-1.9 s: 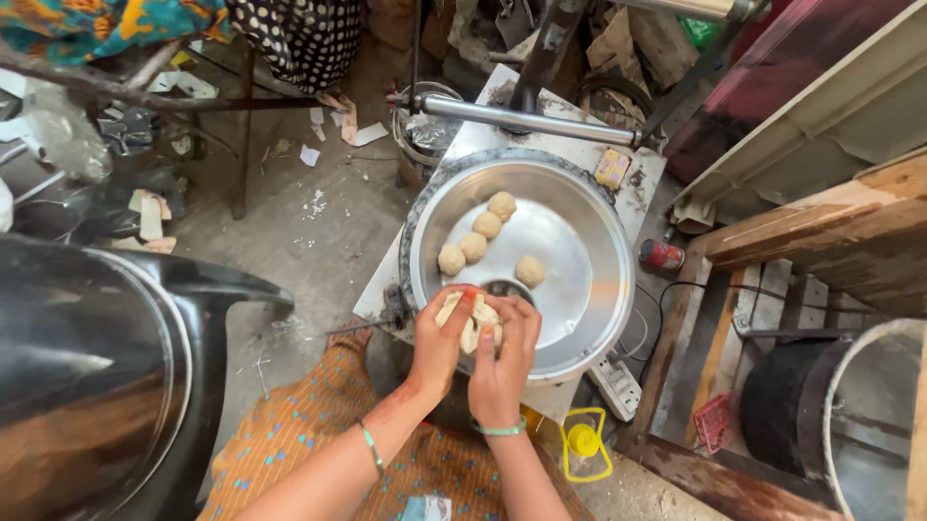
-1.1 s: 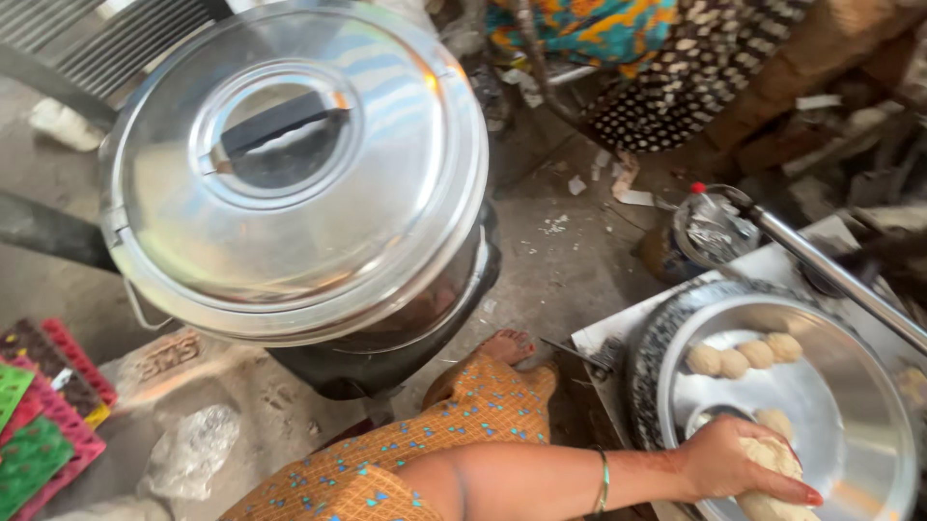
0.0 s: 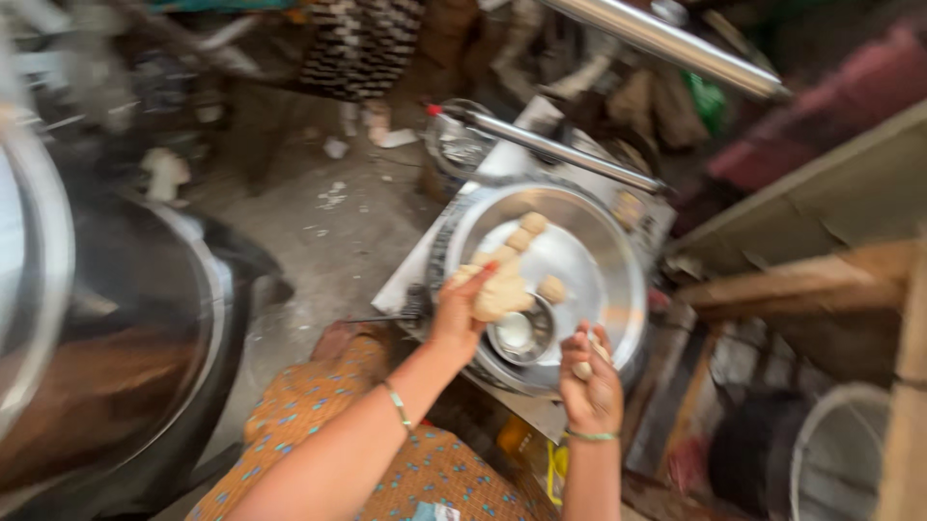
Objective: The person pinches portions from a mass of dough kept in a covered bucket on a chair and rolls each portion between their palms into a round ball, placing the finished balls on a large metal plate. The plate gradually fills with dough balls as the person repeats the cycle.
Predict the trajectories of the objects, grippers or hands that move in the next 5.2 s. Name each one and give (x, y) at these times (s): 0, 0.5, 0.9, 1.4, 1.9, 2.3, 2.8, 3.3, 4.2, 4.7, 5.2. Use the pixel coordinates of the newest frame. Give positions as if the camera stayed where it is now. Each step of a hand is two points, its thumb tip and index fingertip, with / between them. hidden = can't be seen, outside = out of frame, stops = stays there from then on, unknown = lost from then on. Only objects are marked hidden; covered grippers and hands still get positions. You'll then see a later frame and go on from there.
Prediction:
large dough lump: (500, 289) (483, 303) (482, 300) (481, 300) (482, 302) (485, 304) (484, 301) (503, 315) (531, 342) (480, 290) (489, 305)
small dough ball: (589, 357) (602, 387) (610, 359) (609, 377) (604, 332) (588, 247) stops
small dough ball: hidden hidden hidden hidden hidden hidden hidden hidden hidden (610, 345) (601, 362)
left hand: (487, 267)/(491, 263) (470, 278)/(476, 270) (467, 277)/(474, 270) (468, 277)/(475, 272) (470, 278)/(477, 274) (472, 280)/(478, 276) (472, 278)/(478, 271) (494, 290)/(500, 284) (556, 350)/(549, 336) (471, 262)/(477, 260) (483, 277)/(489, 278)
right hand: (588, 343)/(599, 325) (640, 346)/(618, 367) (627, 346)/(600, 341) (645, 357)/(624, 361) (673, 362)/(628, 340) (494, 339)/(517, 312) (579, 329)/(575, 322) (569, 329)/(557, 322) (579, 341)/(568, 348) (649, 350)/(634, 338) (618, 339)/(611, 338)

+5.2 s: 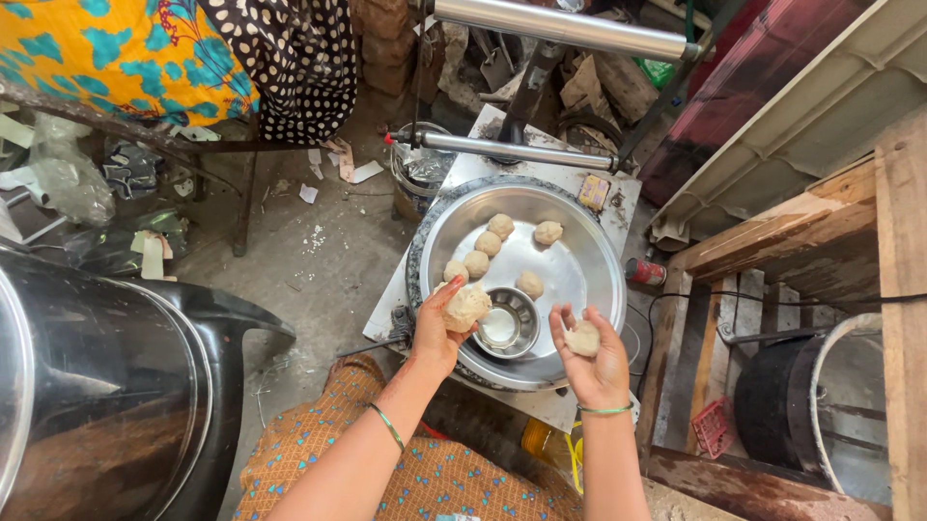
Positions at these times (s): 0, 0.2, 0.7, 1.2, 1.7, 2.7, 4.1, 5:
large dough lump: (465, 307) (465, 306) (463, 305) (463, 305) (461, 306) (461, 306) hidden (510, 349)
small dough ball: (582, 339) (581, 335) (583, 350) (582, 340) (589, 340) (607, 356) (571, 257) (571, 257)
left hand: (453, 281)/(461, 281) (453, 281)/(461, 282) (452, 283)/(456, 280) (453, 284)/(456, 281) (452, 283)/(457, 281) (450, 283)/(455, 282) (503, 324)/(522, 338) (489, 306)/(496, 316)
right hand: (593, 313)/(587, 313) (578, 318)/(581, 297) (603, 305)/(591, 322) (602, 312)/(590, 316) (615, 304)/(598, 319) (641, 315)/(619, 338) (514, 323)/(518, 332) (565, 328)/(551, 338)

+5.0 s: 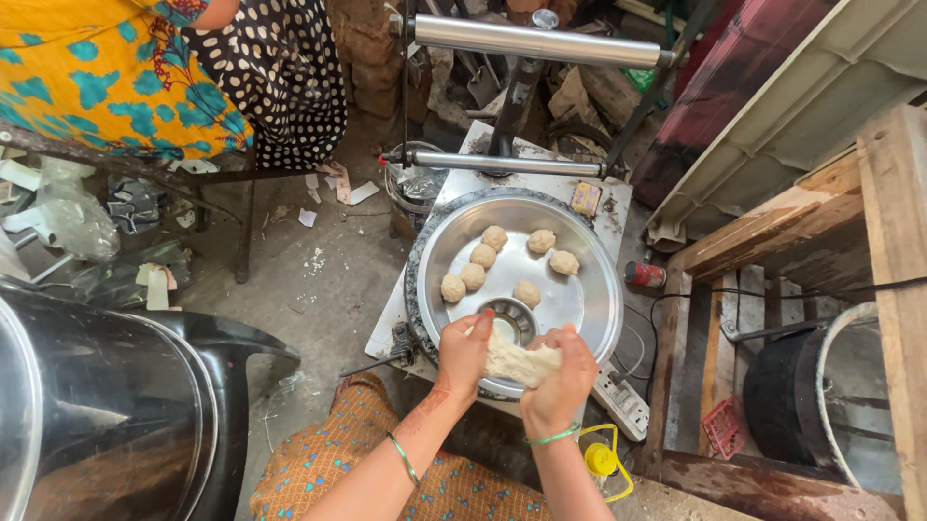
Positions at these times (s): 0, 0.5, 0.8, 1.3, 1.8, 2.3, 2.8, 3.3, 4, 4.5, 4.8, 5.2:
large dough lump: (510, 357) (450, 325) (466, 333) (465, 333) (471, 334) (483, 337) (494, 348) (495, 341) (503, 349) (505, 350) (493, 341) (433, 321)
small dough ball: hidden (561, 328) (578, 347) (566, 357) (562, 342) (562, 348) (571, 369) hidden hidden hidden hidden (595, 354)
left hand: (488, 316)/(495, 326) (420, 293)/(445, 301) (438, 299)/(463, 306) (443, 300)/(466, 309) (458, 300)/(471, 308) (485, 319)/(486, 313) (487, 325)/(508, 321) (522, 345)/(518, 331) (527, 362)/(523, 335) (520, 357)/(513, 345) (498, 332)/(490, 324) (426, 301)/(430, 297)
right hand: (562, 333)/(549, 344) (581, 330)/(580, 320) (589, 325)/(578, 325) (573, 323)/(572, 322) (580, 323)/(569, 317) (563, 325)/(557, 317) (591, 313)/(580, 352) (516, 354)/(514, 310) (518, 368)/(547, 300) (518, 371)/(547, 299) (518, 351)/(529, 310) (597, 324)/(590, 319)

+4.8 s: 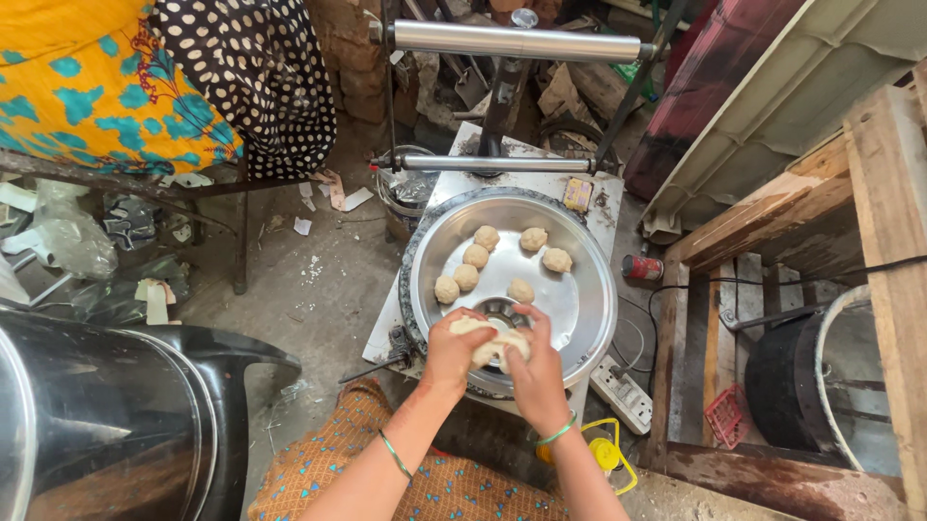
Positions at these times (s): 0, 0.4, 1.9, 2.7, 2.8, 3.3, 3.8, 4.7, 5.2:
large dough lump: (487, 340) (427, 323) (451, 331) (483, 338) (493, 341) (505, 347) (498, 324) (448, 322) (452, 326)
small dough ball: hidden (585, 348) (594, 359) (570, 295) stops
left hand: (491, 331)/(484, 323) (420, 303)/(423, 299) (443, 312)/(453, 309) (494, 321)/(492, 317) (506, 333)/(504, 319) (523, 346)/(514, 328) (511, 332)/(504, 338) (438, 294)/(449, 305) (445, 300)/(452, 313)
right hand: (510, 349)/(520, 308) (588, 319)/(582, 314) (635, 315)/(613, 347) (513, 332)/(493, 331) (514, 335)/(492, 332) (520, 339)/(503, 335) (510, 333)/(491, 333) (571, 314)/(560, 314) (577, 311)/(564, 325)

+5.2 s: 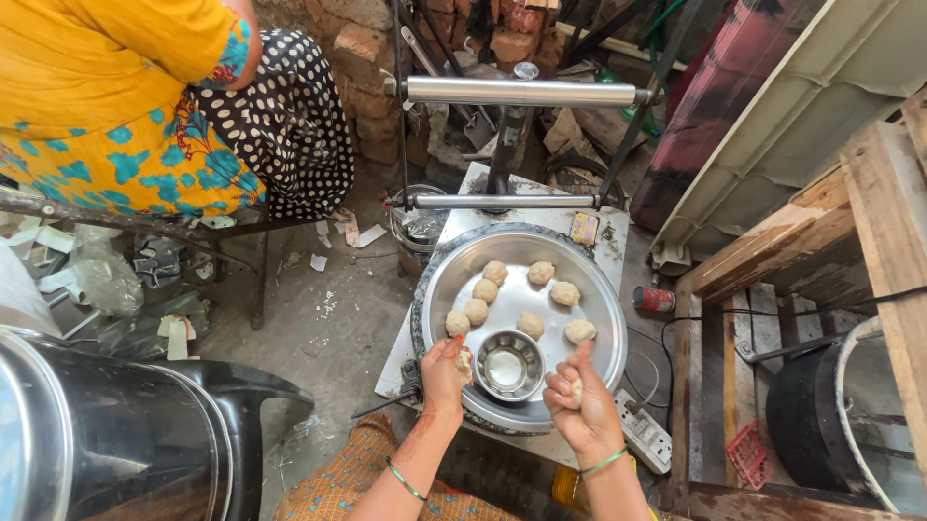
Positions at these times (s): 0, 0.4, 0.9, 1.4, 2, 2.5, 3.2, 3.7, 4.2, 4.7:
large dough lump: (463, 363) (466, 365) (467, 364) (469, 365) (473, 369) (483, 369) (508, 383) (506, 369) (467, 349) (464, 355)
small dough ball: (574, 391) (576, 381) (571, 379) (562, 379) (569, 387) (568, 399) (534, 402) (529, 394) (578, 383) (575, 378)
left hand: (457, 337)/(463, 350) (459, 338)/(466, 350) (463, 338)/(467, 351) (466, 340)/(470, 351) (469, 343)/(474, 355) (489, 347)/(487, 358) (529, 394)/(535, 370) (518, 370)/(516, 360) (477, 340)/(479, 333) (475, 339)/(480, 340)
right hand: (587, 347)/(574, 362) (568, 362)/(572, 360) (560, 361)/(562, 353) (579, 349)/(570, 356) (573, 361)/(570, 354) (573, 351)/(567, 370) (530, 372)/(532, 344) (530, 364)/(515, 341) (598, 343)/(581, 361) (591, 344)/(575, 350)

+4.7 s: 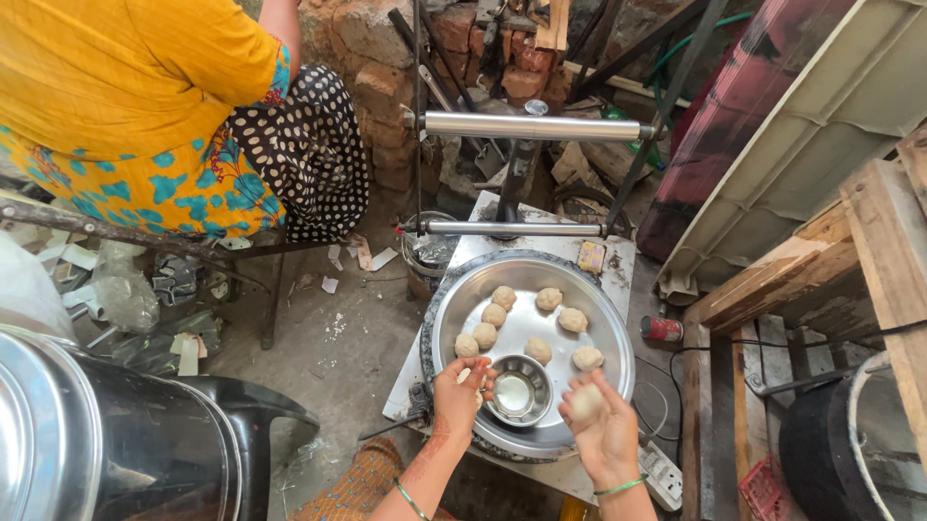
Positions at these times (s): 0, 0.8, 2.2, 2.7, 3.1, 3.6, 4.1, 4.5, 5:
large dough lump: (472, 378) (488, 381) (502, 403) (509, 395) (489, 403) (513, 415) (507, 391) (511, 407) (516, 427)
small dough ball: (585, 402) (586, 361) (563, 352) stops
left hand: (484, 362)/(488, 363) (510, 377)/(498, 369) (507, 368)/(509, 396) (523, 392)/(521, 383) (483, 358)/(489, 393) (520, 391)/(522, 372) (482, 374)/(550, 396) (456, 373)/(530, 374) (430, 357)/(487, 357)
right hand: (600, 368)/(584, 375) (614, 381)/(585, 377) (508, 412)/(510, 399) (556, 385)/(528, 396) (557, 386)/(536, 390) (539, 387)/(537, 371) (502, 394)/(512, 358) (494, 403)/(497, 373) (530, 387)/(517, 407)

